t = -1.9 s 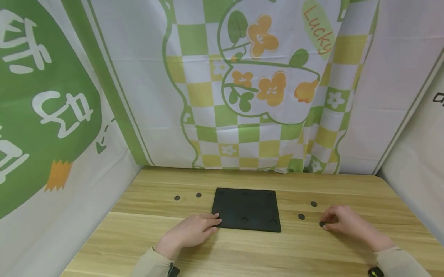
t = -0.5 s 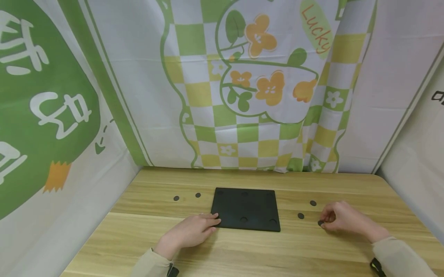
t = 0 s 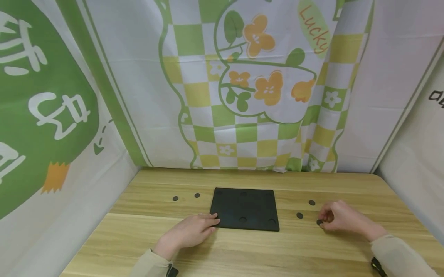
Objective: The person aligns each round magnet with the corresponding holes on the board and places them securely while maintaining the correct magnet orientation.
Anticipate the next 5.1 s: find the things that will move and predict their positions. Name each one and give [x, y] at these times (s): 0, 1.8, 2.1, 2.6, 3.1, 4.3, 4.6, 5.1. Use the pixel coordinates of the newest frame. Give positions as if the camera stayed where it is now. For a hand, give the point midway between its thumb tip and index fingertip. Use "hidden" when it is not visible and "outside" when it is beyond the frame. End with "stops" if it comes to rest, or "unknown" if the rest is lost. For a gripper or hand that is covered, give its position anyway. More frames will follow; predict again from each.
round black magnet: [319, 222] [320, 223] [320, 223] [319, 222] [314, 219] [302, 217] [297, 217] [289, 217]
right hand: [312, 221] [312, 222] [312, 221] [310, 220] [306, 218] [293, 216] [289, 215] [283, 215]

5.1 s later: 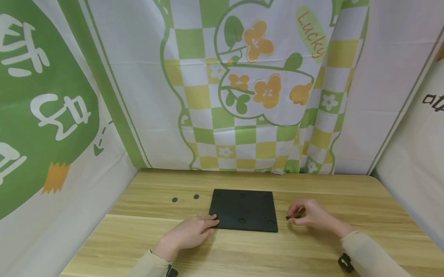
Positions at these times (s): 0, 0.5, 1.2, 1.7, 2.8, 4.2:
round black magnet: [288, 218] [282, 217] [274, 218] [272, 219] [270, 222] [270, 222]
right hand: [281, 216] [275, 216] [268, 214] [266, 216] [264, 219] [264, 220]

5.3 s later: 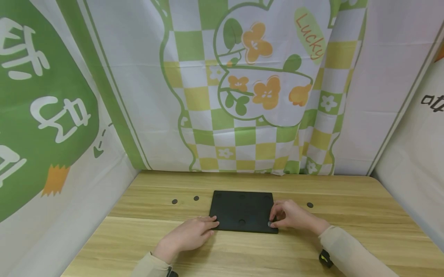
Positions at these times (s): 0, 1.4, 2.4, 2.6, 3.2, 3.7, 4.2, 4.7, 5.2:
right hand: [264, 221] [269, 217] [278, 216] [280, 216] [285, 217] [288, 216] stops

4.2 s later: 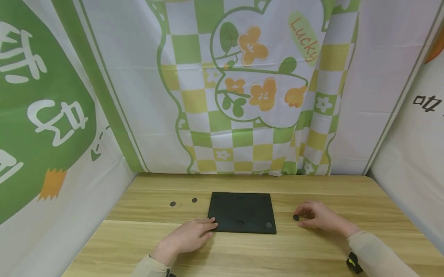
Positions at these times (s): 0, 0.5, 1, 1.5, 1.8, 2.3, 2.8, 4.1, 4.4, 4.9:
round black magnet: [296, 218] [295, 218] [296, 218] [295, 218] [295, 217] [295, 217] [294, 217] [292, 214] [290, 210] [287, 208]
right hand: [288, 217] [289, 216] [289, 215] [289, 215] [288, 215] [288, 215] [287, 216] [286, 213] [283, 210] [281, 207]

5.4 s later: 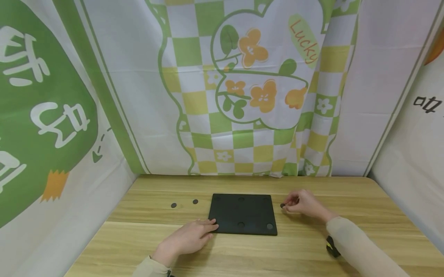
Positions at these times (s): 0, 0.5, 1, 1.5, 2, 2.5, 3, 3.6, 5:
round black magnet: [283, 205] [279, 203] [275, 201] [272, 199] [269, 199] [267, 199] stops
right hand: [277, 205] [274, 202] [269, 200] [266, 198] [263, 199] stops

